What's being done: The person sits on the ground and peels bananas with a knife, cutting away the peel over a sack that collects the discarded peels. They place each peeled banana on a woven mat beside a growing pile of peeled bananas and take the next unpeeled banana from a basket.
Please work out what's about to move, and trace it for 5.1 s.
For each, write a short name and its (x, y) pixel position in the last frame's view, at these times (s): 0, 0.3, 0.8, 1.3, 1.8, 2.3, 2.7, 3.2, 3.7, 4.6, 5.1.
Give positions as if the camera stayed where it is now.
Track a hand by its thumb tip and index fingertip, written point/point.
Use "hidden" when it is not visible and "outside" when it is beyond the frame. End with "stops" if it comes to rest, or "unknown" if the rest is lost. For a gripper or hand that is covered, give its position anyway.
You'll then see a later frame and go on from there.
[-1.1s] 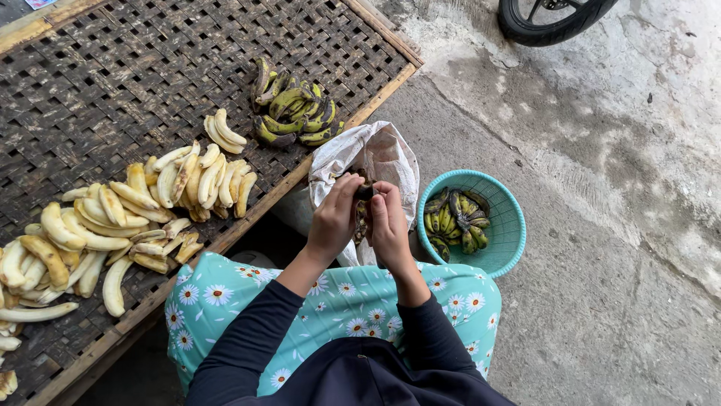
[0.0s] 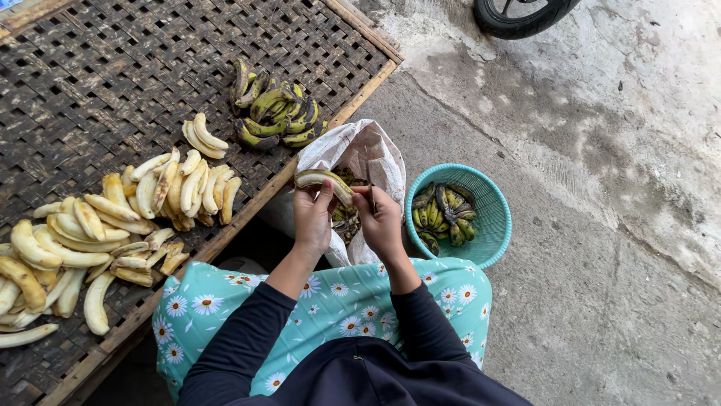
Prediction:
banana: (327, 182) (355, 216) (338, 186) (341, 199) (332, 217) (289, 191) (281, 190) (293, 198) (308, 205) (305, 184) (202, 113)
knife: (373, 201) (400, 172) (370, 192) (367, 191) (401, 176) (304, 223) (292, 223) (297, 213) (319, 194) (354, 163) (396, 165)
left hand: (328, 182)/(326, 173) (354, 215)/(360, 208) (334, 189)/(340, 178) (337, 199)/(355, 204) (335, 191)/(353, 191) (255, 174)/(277, 166) (247, 171)/(265, 166) (259, 174)/(277, 173) (281, 176)/(296, 179) (318, 166)/(319, 159) (202, 115)/(164, 103)
right hand: (353, 196)/(353, 188) (393, 176)/(392, 175) (357, 193)/(352, 188) (364, 199)/(361, 193) (383, 183)/(378, 185) (319, 235)/(314, 201) (310, 238)/(299, 206) (315, 230)/(306, 201) (321, 224)/(313, 195) (366, 193)/(370, 156) (394, 183)/(410, 149)

